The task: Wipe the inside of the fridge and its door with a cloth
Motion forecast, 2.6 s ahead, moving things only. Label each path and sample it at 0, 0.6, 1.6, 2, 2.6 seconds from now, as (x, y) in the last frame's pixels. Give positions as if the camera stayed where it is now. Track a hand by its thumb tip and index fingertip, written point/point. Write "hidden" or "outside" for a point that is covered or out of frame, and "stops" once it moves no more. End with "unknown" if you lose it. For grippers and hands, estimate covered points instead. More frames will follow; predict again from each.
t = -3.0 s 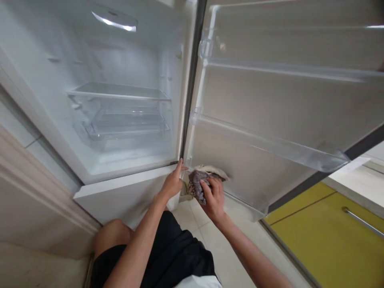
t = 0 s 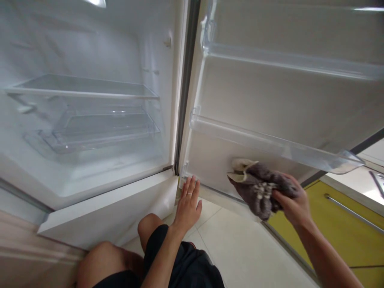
gray-brown cleaning cloth: (211, 215) (190, 177) (263, 185) (228, 161) (199, 180)

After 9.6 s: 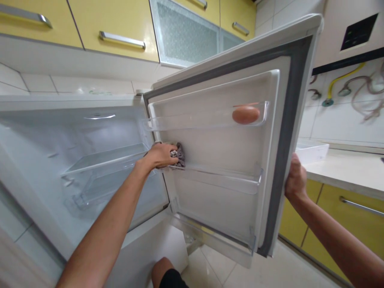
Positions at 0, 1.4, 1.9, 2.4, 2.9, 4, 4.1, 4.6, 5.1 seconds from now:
gray-brown cleaning cloth: (176, 156) (175, 148) (155, 154) (106, 200) hidden (204, 155) (215, 151) (221, 152) (190, 146)
upper fridge door with clear shelves: (216, 160) (218, 160) (217, 158) (219, 156) (184, 174) stops
left hand: (176, 159)/(177, 155) (173, 144)/(172, 144) (143, 146)/(144, 149) (81, 194)/(87, 194) unknown
right hand: (294, 154)/(281, 164) (294, 156)/(282, 166) (288, 153)/(283, 166) (276, 156)/(278, 156) (267, 151)/(268, 153) (218, 160)/(210, 139) (225, 157)/(217, 143) (234, 148)/(215, 143) (197, 146)/(187, 146)

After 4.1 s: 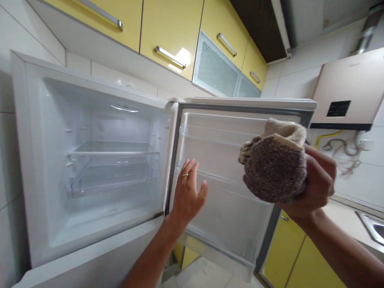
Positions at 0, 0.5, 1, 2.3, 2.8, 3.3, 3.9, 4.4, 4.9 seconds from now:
gray-brown cleaning cloth: (274, 163) (249, 168) (216, 157) (225, 129) (224, 111) (223, 87) (198, 121) (214, 111) (237, 97)
left hand: (203, 180)/(199, 163) (211, 181)/(206, 171) (213, 182)/(207, 171) (212, 183)/(207, 173) (210, 183)/(204, 172) (209, 183)/(204, 173) (208, 184)/(204, 174) (206, 184)/(201, 174) (206, 185)/(201, 173)
right hand: (272, 171)/(298, 156) (258, 168)/(248, 159) (222, 158)/(214, 156) (216, 117)/(221, 116) unknown

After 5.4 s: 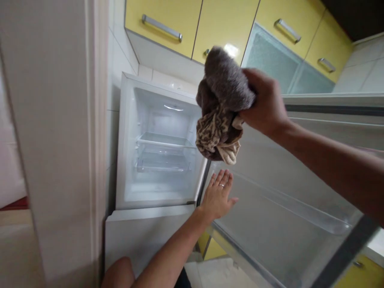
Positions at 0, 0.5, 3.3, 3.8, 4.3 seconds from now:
gray-brown cleaning cloth: (222, 106) (165, 192) hidden hidden (137, 188)
left hand: (236, 200)/(231, 175) (180, 227)/(179, 223) unknown
right hand: (235, 100)/(225, 84) (166, 184)/(157, 178) unknown

